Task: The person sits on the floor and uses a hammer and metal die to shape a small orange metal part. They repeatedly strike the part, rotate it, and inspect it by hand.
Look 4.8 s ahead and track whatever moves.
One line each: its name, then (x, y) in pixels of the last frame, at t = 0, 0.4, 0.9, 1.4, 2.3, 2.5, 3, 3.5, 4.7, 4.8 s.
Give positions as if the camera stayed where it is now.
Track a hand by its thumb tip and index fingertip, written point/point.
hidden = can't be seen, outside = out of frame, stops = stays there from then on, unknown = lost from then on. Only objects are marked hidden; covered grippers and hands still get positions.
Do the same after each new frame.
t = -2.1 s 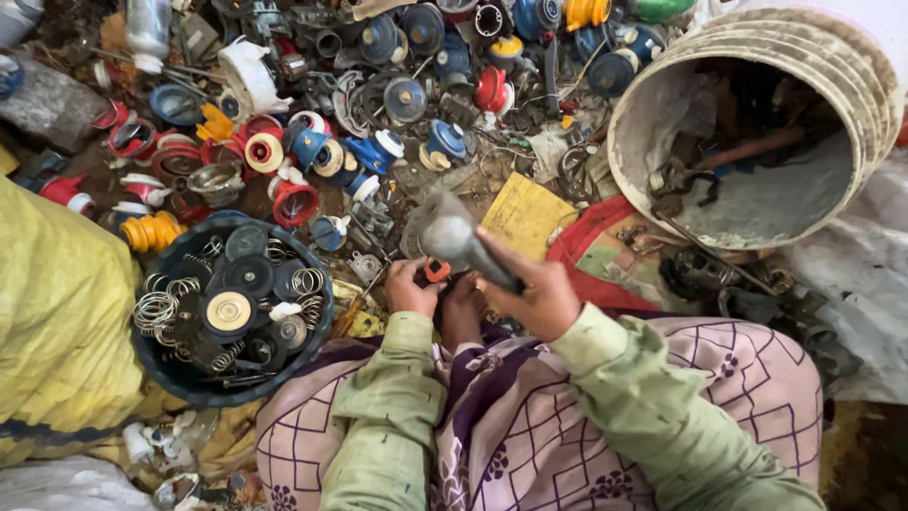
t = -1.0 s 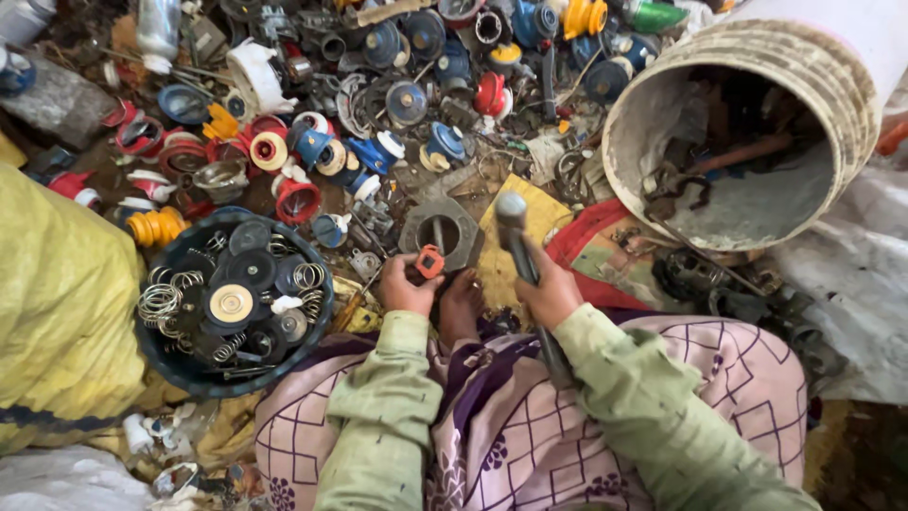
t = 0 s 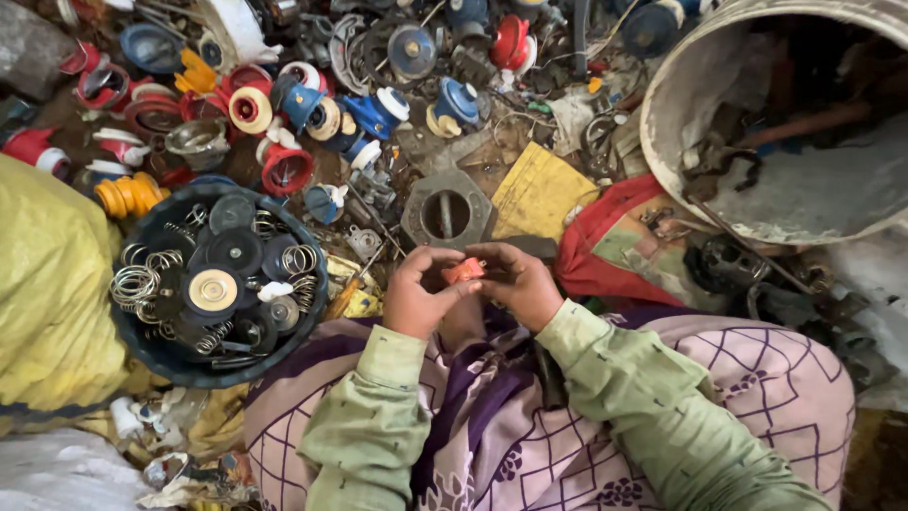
left hand: (474, 283)/(456, 256) (431, 258)/(437, 254) (477, 287)/(450, 256) (433, 257)/(437, 254) (459, 269)/(455, 253) (452, 267)/(454, 254) (418, 256)/(424, 246) (480, 289)/(459, 263) (458, 274)/(452, 249) (469, 286)/(457, 256)
right hand: (477, 287)/(472, 252) (476, 288)/(467, 260) (478, 282)/(476, 256) (475, 283)/(472, 259) (477, 285)/(476, 263) (474, 285)/(474, 265) (491, 264)/(472, 244) (493, 259)/(474, 244) (495, 268)/(474, 252) (496, 269)/(478, 253)

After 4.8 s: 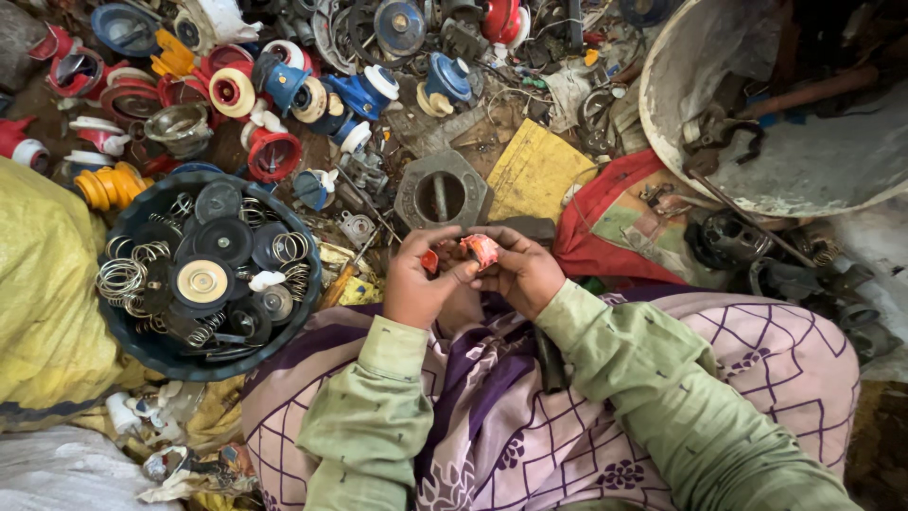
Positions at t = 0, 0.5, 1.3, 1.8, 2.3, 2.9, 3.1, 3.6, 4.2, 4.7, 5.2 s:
small orange part: (480, 250) (471, 259) (481, 259) (487, 255) (485, 263) (486, 252) (485, 250) (487, 255) (501, 261) (514, 243) (471, 246)
orange fragment: (428, 261) (423, 260) (416, 254) (432, 267) hidden hidden hidden hidden (438, 269) (405, 264) hidden
left hand: (470, 266)/(456, 235) (454, 253)/(447, 253) (401, 251)/(402, 243) (464, 255)/(464, 254) (469, 261)/(471, 248) (486, 272)/(474, 255) (479, 270)/(475, 260) (465, 264)/(452, 260) (464, 262)/(463, 244) (392, 240)/(393, 223) (487, 274)/(456, 237)
right hand: (496, 248)/(477, 232) (489, 243)/(469, 254) (505, 228)/(465, 252) (515, 224)/(471, 232) (509, 230)/(473, 229) (504, 231)/(476, 224) (497, 240)/(477, 226) (501, 233)/(477, 229) (523, 214)/(465, 239) (544, 207)/(497, 223) (535, 218)/(485, 204)

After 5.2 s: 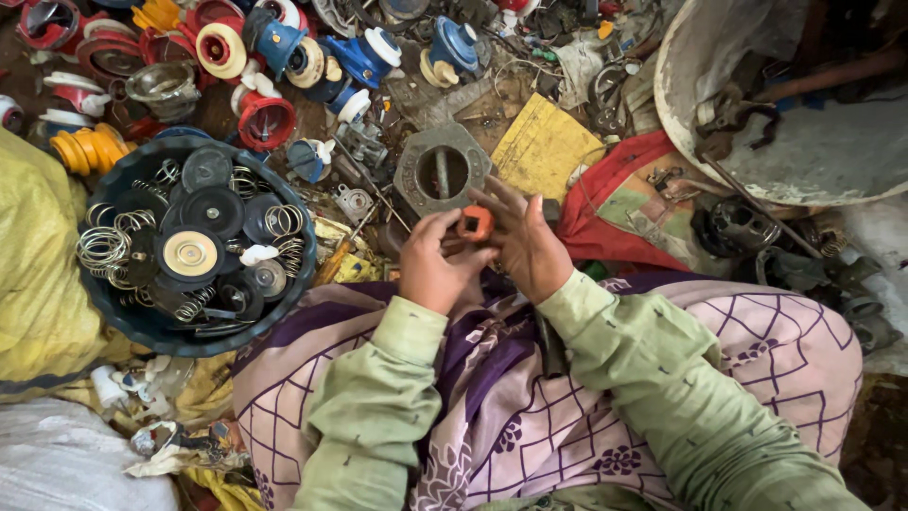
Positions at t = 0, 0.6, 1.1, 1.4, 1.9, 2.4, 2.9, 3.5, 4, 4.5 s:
hammer: (550, 341) (550, 341) (550, 341) (550, 341) (550, 341) (537, 271) (561, 263) (563, 159) (587, 153) (545, 181)
small orange part: (475, 223) (477, 176) (355, 127) (354, 131) (364, 130) (466, 155) (479, 171) stops
hexagonal metal die: (443, 172) (443, 172) (443, 172) (454, 150) (445, 120) (497, 150) stops
left hand: (490, 253)/(459, 213) (485, 196)/(464, 166) (348, 144)/(345, 136) (335, 143)/(346, 133) (354, 145)/(357, 134) (471, 173)/(448, 151) (487, 192)/(461, 162) (485, 189)/(465, 168) (484, 191)/(464, 171) (489, 196)/(463, 168)
right hand: (544, 195)/(491, 179) (543, 240)/(540, 234) (512, 195)/(522, 154) (395, 209)/(378, 156) (413, 162)/(434, 112) (543, 251)/(538, 240) (523, 240)/(531, 262) (545, 217)/(574, 148) (567, 222)/(580, 177) (538, 229)/(554, 169)

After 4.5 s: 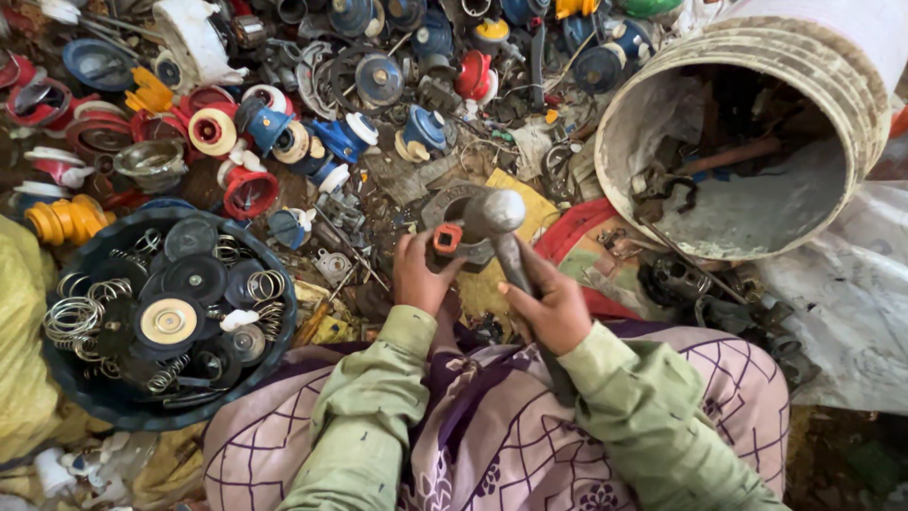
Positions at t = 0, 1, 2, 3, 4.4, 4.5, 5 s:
hammer: (508, 253) (478, 246) (501, 249) (543, 302) (527, 374) stops
small orange part: (447, 238) (447, 239) (448, 235) (424, 228) (449, 283) (453, 281) (457, 278)
orange fragment: hidden hidden hidden hidden hidden (436, 297) (377, 275)
left hand: (457, 260)/(432, 236) (440, 263)/(425, 231) (448, 260)/(428, 232) (406, 241)/(410, 218) (445, 306)/(439, 268) (434, 301)/(434, 273) (384, 280)/(380, 268)
right hand: (503, 290)/(514, 236) (472, 278)/(480, 230) (502, 283)/(508, 238) (526, 324)/(520, 312) (459, 289)/(450, 271) (461, 288)/(452, 270) (469, 278)/(455, 277)

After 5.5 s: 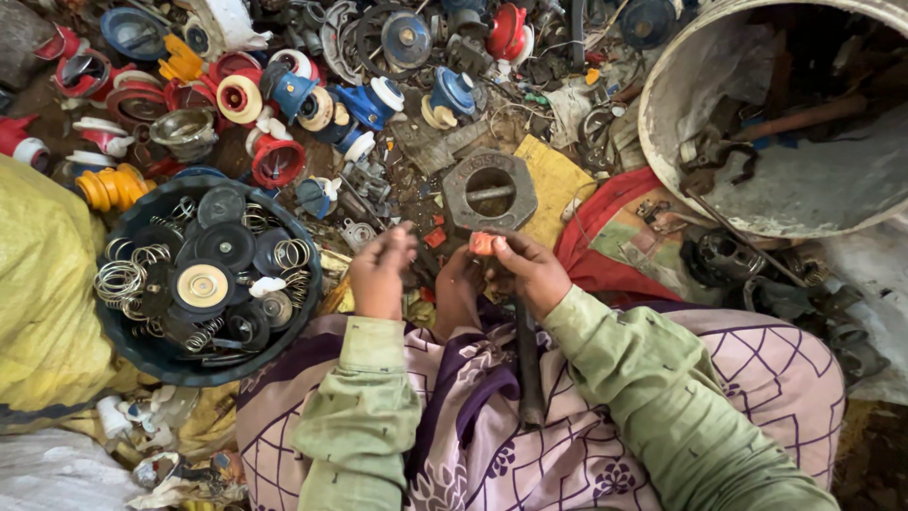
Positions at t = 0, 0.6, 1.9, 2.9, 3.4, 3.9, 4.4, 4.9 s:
small orange part: (482, 244) (478, 257) (489, 265) (479, 267) (483, 269) (504, 258) (493, 255) (418, 408)
left hand: (402, 230)/(404, 221) (471, 253)/(464, 245) (492, 280)/(485, 249) (490, 270)/(480, 238) (479, 265)/(464, 243) (514, 288)/(491, 236) (507, 273)/(489, 236) (425, 449)/(400, 382)
right hand: (501, 242)/(483, 233) (488, 256)/(469, 247) (504, 240)/(489, 237) (489, 255)/(483, 262) (490, 259)/(486, 265) (526, 234)/(510, 284) (538, 248)/(501, 280) (519, 373)/(504, 332)

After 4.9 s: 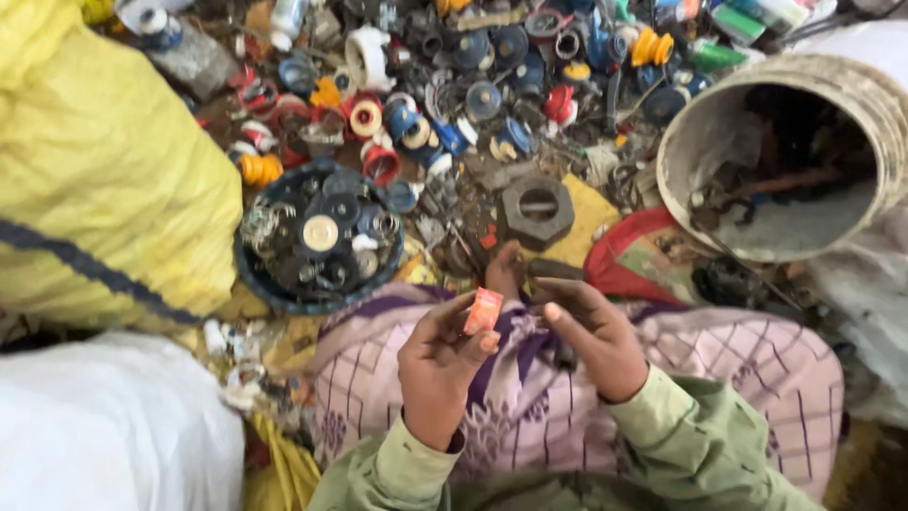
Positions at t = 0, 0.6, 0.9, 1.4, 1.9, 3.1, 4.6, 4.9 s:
hammer: (556, 273) (556, 273) (556, 273) (556, 273) (556, 299) (560, 219) (598, 221) (558, 237)
small orange part: (484, 311) (473, 409) (466, 407) (471, 314) (505, 216) (523, 234) stops
left hand: (488, 335)/(471, 296) (471, 451)/(458, 397) (467, 441)/(450, 389) (471, 330)/(476, 307) (514, 218)/(502, 192) (521, 245)/(514, 225) (521, 253)/(514, 231) (518, 254)/(514, 233)
right hand: (555, 314)/(544, 288) (496, 413)/(474, 381) (664, 344)/(682, 241) (603, 223)/(637, 199) (547, 289)/(536, 295) (554, 258)/(568, 225) (585, 259)/(601, 244) (554, 266)/(567, 237)

